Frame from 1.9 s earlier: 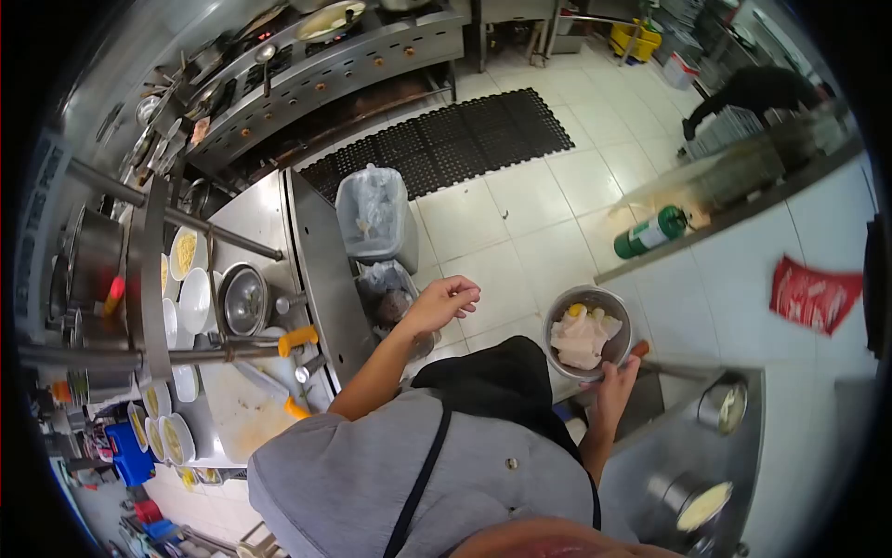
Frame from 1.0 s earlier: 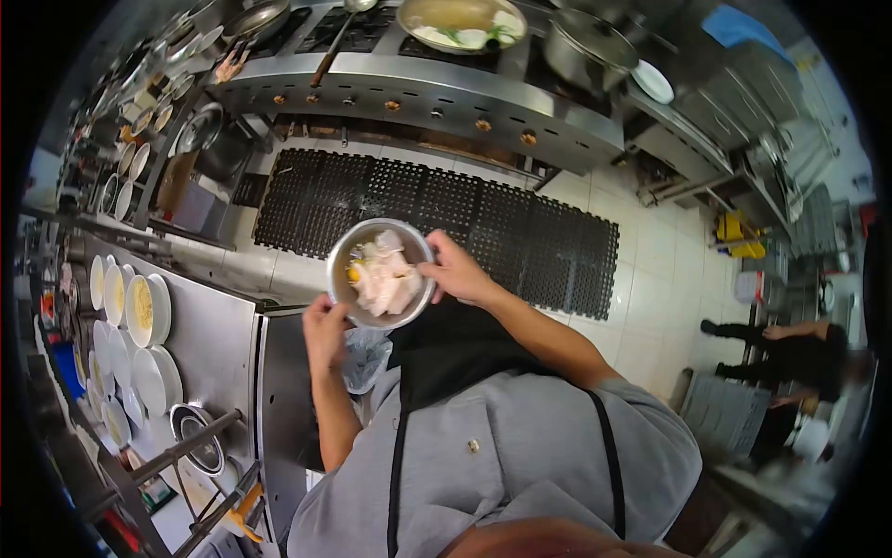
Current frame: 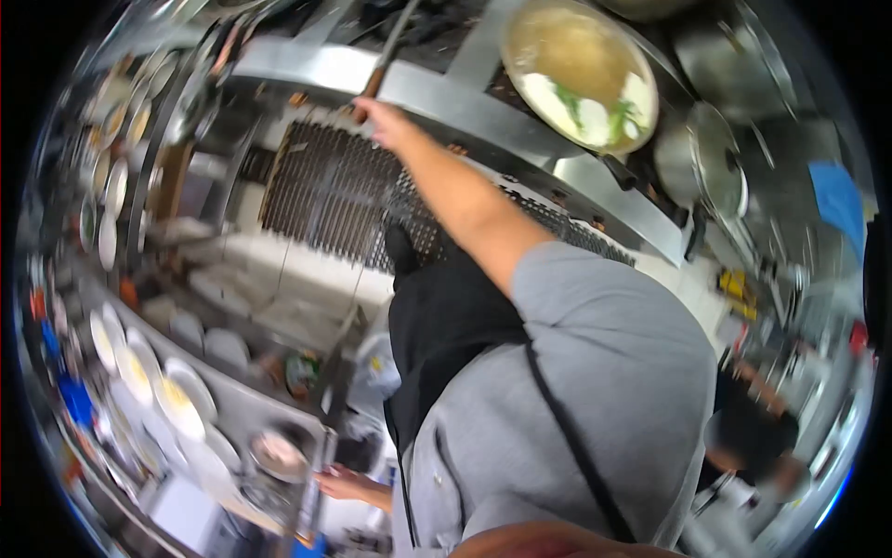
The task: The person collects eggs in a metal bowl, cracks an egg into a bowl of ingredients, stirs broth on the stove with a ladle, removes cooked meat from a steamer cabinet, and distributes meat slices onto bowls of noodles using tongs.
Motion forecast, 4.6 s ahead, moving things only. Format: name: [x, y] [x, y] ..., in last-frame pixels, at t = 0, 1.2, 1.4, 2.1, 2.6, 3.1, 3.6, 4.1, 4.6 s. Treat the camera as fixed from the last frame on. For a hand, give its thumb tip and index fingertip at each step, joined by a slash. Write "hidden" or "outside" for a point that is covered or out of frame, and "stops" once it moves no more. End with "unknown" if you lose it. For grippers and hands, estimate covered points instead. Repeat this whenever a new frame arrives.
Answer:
long steel ladle with wooden handle: [394, 42] [662, 174] [660, 173] [643, 177] [645, 191] [653, 208] [643, 187] [677, 118] [631, 144]
left hand: [309, 468]/[318, 462] [446, 145]/[456, 149] [453, 146]/[457, 147] [460, 147]/[454, 145] [463, 147]/[457, 145] [446, 177]/[421, 176] [368, 201]/[345, 205] [332, 248]/[317, 256] [327, 293]/[329, 296]
right hand: [356, 102]/[366, 109] [654, 264]/[653, 249] [664, 257]/[657, 241] [655, 261]/[648, 245] [655, 277]/[649, 259] [652, 330]/[659, 315] [644, 307]/[653, 294] [678, 216]/[687, 206] [635, 195]/[633, 185]

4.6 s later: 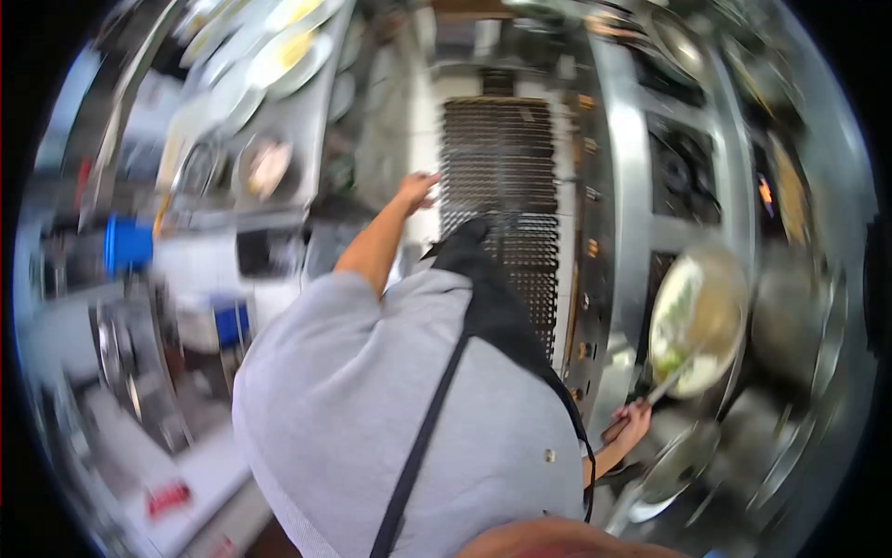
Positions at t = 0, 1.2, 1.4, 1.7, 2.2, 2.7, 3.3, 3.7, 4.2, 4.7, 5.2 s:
round wire mesh skimmer: hidden hidden hidden [807, 75] [800, 72] [824, 120] [822, 189] [813, 181] [810, 174] [804, 166] [803, 171]
batch of fried spring rolls: [790, 195] [790, 195] [790, 195] [790, 195] [790, 195] [790, 195] [790, 195] [789, 186] [789, 179] [789, 172] [790, 169]
left hand: [439, 176]/[430, 179] [478, 95]/[475, 105] [509, 80]/[505, 89] [474, 80]/[467, 86] [493, 39]/[487, 40] [503, 50]/[502, 52] [532, 40]/[527, 41] [516, 44]/[510, 47] [530, 46]/[524, 50] stops
right hand: [633, 404]/[638, 400] [659, 232]/[670, 225] [669, 154]/[677, 149] [713, 85]/[713, 83] [789, 74]/[783, 68] [801, 152]/[801, 155] [788, 198]/[789, 202] [794, 208]/[792, 208] [797, 202]/[794, 201] [795, 193]/[790, 190] [791, 184]/[791, 188]

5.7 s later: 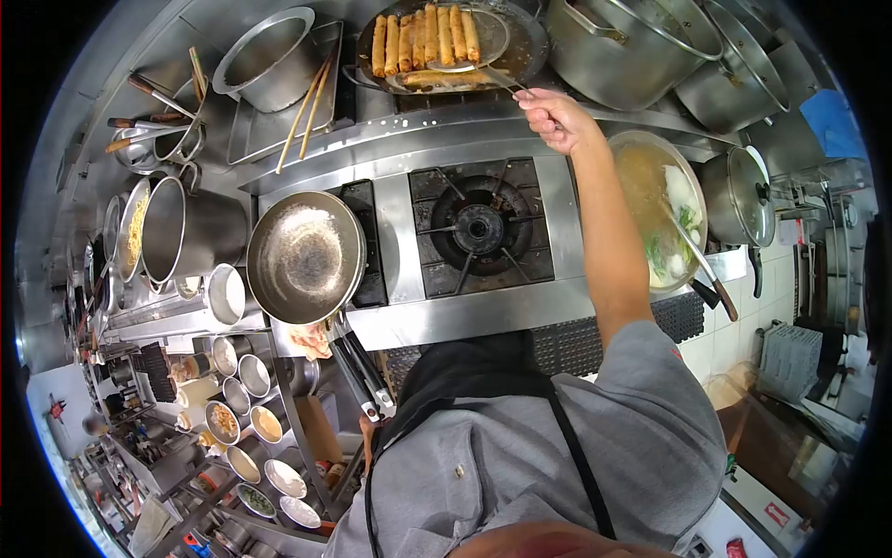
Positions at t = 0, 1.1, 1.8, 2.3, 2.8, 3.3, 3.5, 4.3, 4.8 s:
long steel ladle with wooden handle: [694, 251] [694, 251] [694, 251] [694, 251] [699, 259] [678, 240] [687, 238] [734, 264] [723, 292]
round wire mesh skimmer: [471, 42] [491, 13] [259, 34] [262, 45] [262, 45] [262, 45] [262, 45] hidden hidden
batch of fried spring rolls: [425, 39] [448, 50] stops
left hand: [373, 402]/[377, 400] [383, 409]/[383, 404] [374, 425]/[375, 420] [358, 424]/[360, 422] [399, 407]/[399, 405] [499, 445]/[494, 444] [515, 455]/[511, 454] [577, 457]/[575, 456] [614, 425]/[608, 422]
right hand: [522, 104]/[522, 97] [531, 104]/[533, 87] [254, 87]/[264, 84] [402, 370]/[403, 370] [705, 340]/[709, 325] [721, 307]/[713, 294] [731, 306]/[728, 299] [764, 351]/[766, 334] [769, 348]/[769, 335]

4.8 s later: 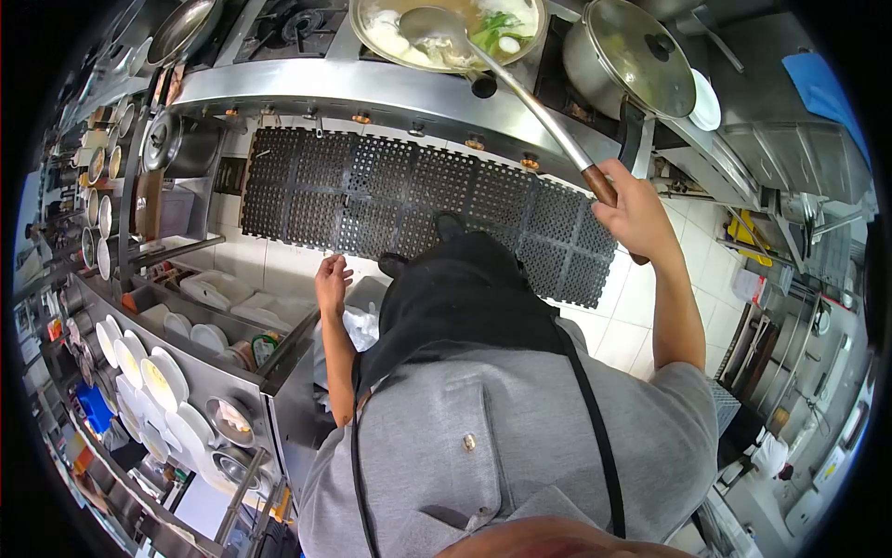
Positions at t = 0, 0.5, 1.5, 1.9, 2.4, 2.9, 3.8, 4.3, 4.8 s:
long steel ladle with wooden handle: [527, 100] [541, 56] [503, 89] stops
steel steamer drawer with handle: [774, 165] [774, 165] [774, 165] [774, 165] [774, 165] [808, 231] [814, 189] [814, 189] hidden
steel steamer drawer with handle: [808, 165] [808, 165] [808, 165] [808, 165] [808, 165] [808, 165] [808, 165] [838, 239] [826, 290]
left hand: [339, 258]/[341, 258] [351, 282]/[353, 283] [387, 288]/[383, 287] [628, 253]/[622, 250] [806, 178]/[801, 174] [804, 224]/[802, 220] [828, 183]/[826, 179] [844, 259]/[842, 254] [830, 312]/[828, 304]
right hand: [601, 207]/[602, 176] [570, 153]/[581, 130] [549, 160]/[551, 148] [699, 314]/[696, 312] [701, 355]/[699, 354] [735, 338]/[735, 335] [716, 354]/[715, 350] [768, 328]/[768, 322] [830, 301]/[829, 296]

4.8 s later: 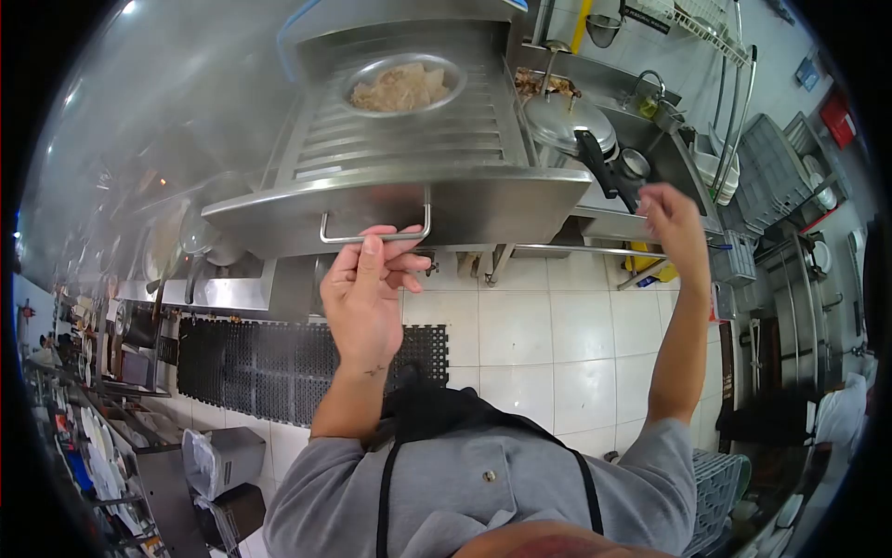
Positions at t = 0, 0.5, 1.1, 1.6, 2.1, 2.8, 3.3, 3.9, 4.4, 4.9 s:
metal bowl of cooked meat: [403, 85] [403, 85] [371, 145] [379, 142] [374, 143] [374, 130] [161, 281] [97, 372] [104, 420] [109, 434]
left hand: [368, 239]/[390, 226] [206, 167]/[204, 167] [293, 156]/[288, 166] [271, 130]/[270, 137] [295, 142]/[294, 148] [294, 127]/[291, 130] unknown
right hand: [647, 203]/[642, 197] [543, 107]/[549, 112] [447, 134]/[462, 141] [449, 126]/[462, 130] [445, 122]/[454, 124] [444, 104]/[447, 108] unknown

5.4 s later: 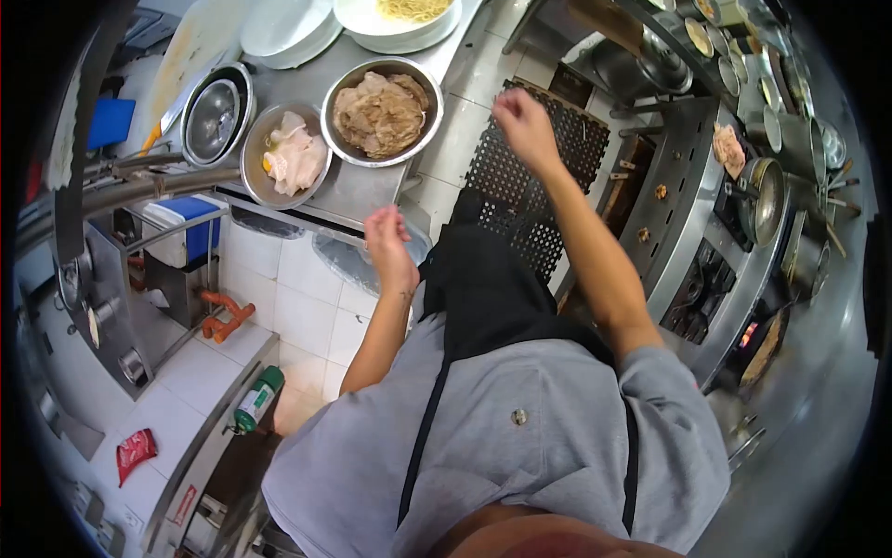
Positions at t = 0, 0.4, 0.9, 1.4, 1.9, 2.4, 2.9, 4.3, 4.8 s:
left hand: [390, 207]/[392, 209] [545, 294]/[540, 289] [484, 349]/[487, 345] [476, 417]/[479, 409] [438, 444]/[434, 438] [392, 408]/[386, 398] [422, 352]/[419, 349] [399, 235]/[395, 247] [278, 311]/[278, 310]
right hand: [494, 112]/[497, 108] [571, 386]/[573, 382] outside outside outside outside [554, 373]/[554, 368] [622, 263]/[623, 274] [578, 238]/[572, 243]

